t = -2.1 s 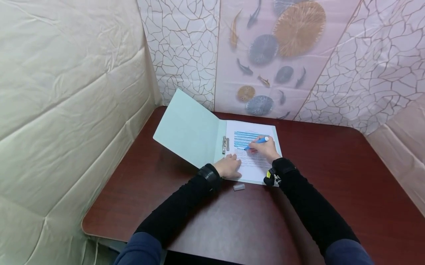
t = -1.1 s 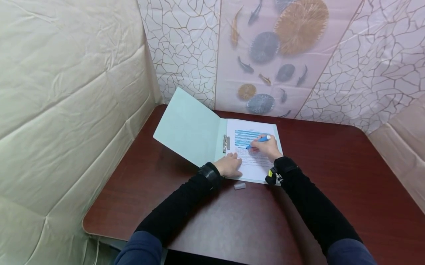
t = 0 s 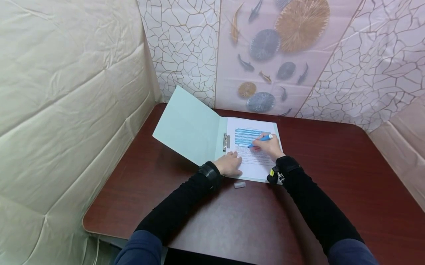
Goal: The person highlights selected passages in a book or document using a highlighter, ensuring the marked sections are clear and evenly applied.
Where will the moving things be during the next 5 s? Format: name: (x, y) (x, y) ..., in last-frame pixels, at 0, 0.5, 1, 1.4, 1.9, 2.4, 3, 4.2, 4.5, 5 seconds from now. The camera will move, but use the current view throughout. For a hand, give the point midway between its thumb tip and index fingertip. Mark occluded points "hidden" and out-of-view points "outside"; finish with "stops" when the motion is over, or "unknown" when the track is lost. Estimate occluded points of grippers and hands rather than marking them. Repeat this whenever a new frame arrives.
right hand: (258, 142) (259, 143) (260, 142) (261, 142) (261, 142) (263, 143) (264, 143) stops

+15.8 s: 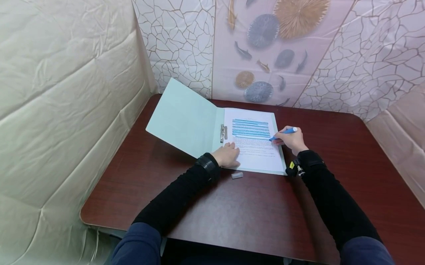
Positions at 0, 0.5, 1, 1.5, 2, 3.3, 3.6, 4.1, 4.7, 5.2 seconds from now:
blue highlighter: (284, 134) (285, 134) (285, 134) (278, 130) (254, 133) (249, 132) stops
right hand: (280, 135) (281, 135) (282, 136) (273, 130) (251, 132) (247, 132) stops

